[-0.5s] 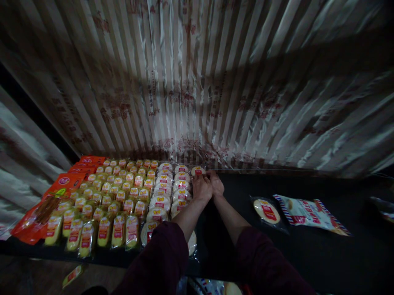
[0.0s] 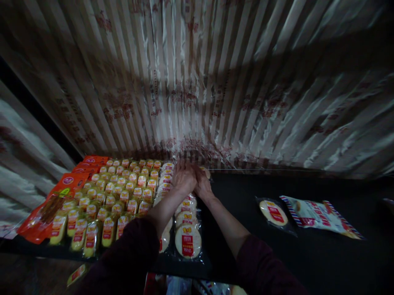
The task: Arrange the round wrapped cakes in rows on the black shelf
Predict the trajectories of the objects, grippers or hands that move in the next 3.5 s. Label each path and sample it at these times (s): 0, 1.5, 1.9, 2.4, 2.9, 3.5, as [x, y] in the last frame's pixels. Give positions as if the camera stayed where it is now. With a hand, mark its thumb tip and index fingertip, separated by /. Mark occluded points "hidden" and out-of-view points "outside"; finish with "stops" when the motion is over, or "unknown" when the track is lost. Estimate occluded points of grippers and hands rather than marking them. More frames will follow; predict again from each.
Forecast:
left hand: [192, 173]/[192, 165] [177, 174]/[175, 166] [191, 181]/[189, 172] [201, 190]/[201, 179] [202, 190]/[201, 180] [230, 253]/[233, 236]
right hand: [193, 175]/[190, 167] [186, 171]/[184, 165] [204, 170]/[202, 166] [203, 173]/[199, 172] unknown

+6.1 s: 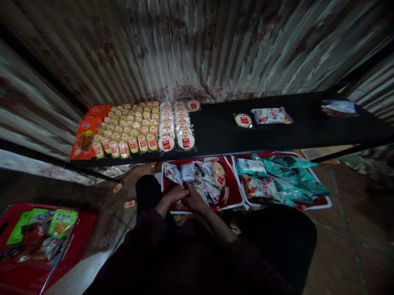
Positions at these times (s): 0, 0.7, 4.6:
left hand: [188, 192]/[187, 193] [197, 180]/[196, 174] [198, 184]/[196, 177]
right hand: [183, 199]/[183, 183] [202, 181]/[199, 174] [208, 183]/[207, 180]

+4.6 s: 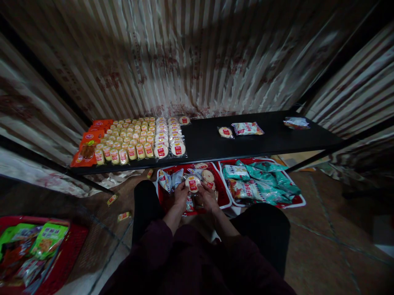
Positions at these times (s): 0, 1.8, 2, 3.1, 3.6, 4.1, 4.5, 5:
round wrapped cake with red label: [193, 184] [189, 184] [189, 182] [196, 180] [201, 168] [202, 155] [200, 145] [198, 136]
left hand: [190, 187]/[188, 181] [188, 187]/[188, 186] [190, 186]/[188, 183] [192, 188]/[196, 181] [194, 177]/[199, 167] [196, 163]/[199, 154] [196, 154]/[197, 146] [197, 146]/[196, 138]

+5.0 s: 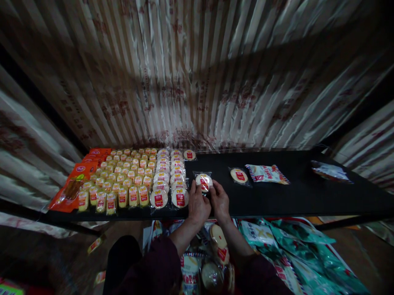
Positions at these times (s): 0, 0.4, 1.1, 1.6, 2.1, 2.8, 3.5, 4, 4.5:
round wrapped cake with red label: [204, 182] [199, 172] [194, 159] [193, 158] stops
left hand: [203, 198]/[201, 184] [201, 188]/[200, 175] [197, 172]/[196, 163] [197, 171]/[197, 163] [197, 170]/[197, 164] [196, 169]/[195, 164] [201, 174]/[202, 171] [208, 209]/[210, 196] outside/[212, 268]
right hand: [212, 187]/[211, 181] [207, 176]/[206, 171] [201, 162]/[200, 158] [198, 161]/[197, 157] [197, 161]/[197, 158] [197, 163]/[197, 159] [202, 168]/[201, 164] [210, 195]/[204, 188] [213, 268]/[203, 261]

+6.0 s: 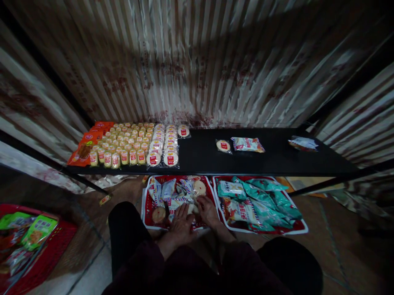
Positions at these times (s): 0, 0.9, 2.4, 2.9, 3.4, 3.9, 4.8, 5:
round wrapped cake with red label: [193, 209] [194, 213] [197, 188] [197, 184] [196, 187] [197, 185] [193, 187] [193, 186]
left hand: [197, 235]/[194, 217] [195, 228]/[196, 222] [193, 191]/[195, 186] [191, 187]/[191, 183] [193, 186]/[193, 186] [194, 185]/[193, 189] [188, 179]/[189, 180] [191, 185]/[191, 182]
right hand: [200, 203]/[195, 199] [201, 207]/[196, 204] [201, 189]/[197, 180] [200, 182]/[197, 179] [199, 183]/[195, 180] [200, 179]/[196, 180] [197, 183]/[195, 188] [198, 183]/[195, 184]

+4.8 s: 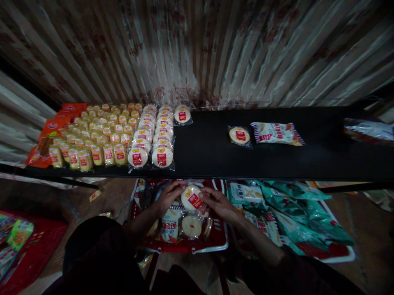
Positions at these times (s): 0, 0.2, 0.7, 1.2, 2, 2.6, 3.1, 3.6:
round wrapped cake with red label: [193, 198] [193, 197] [192, 200] [197, 186] [202, 169] [202, 162] [201, 161] [198, 160]
left hand: [186, 188]/[188, 186] [190, 198]/[191, 190] [190, 196]/[189, 188] [195, 193]/[194, 184] [197, 175]/[187, 160] [198, 167]/[191, 156] [195, 170]/[191, 157] [201, 169]/[201, 160]
right hand: [199, 194]/[196, 197] [201, 194]/[197, 192] [199, 208]/[195, 202] [204, 197]/[197, 184] [211, 182]/[208, 165] [210, 171]/[206, 158] [208, 173]/[205, 157] [201, 182]/[201, 161]

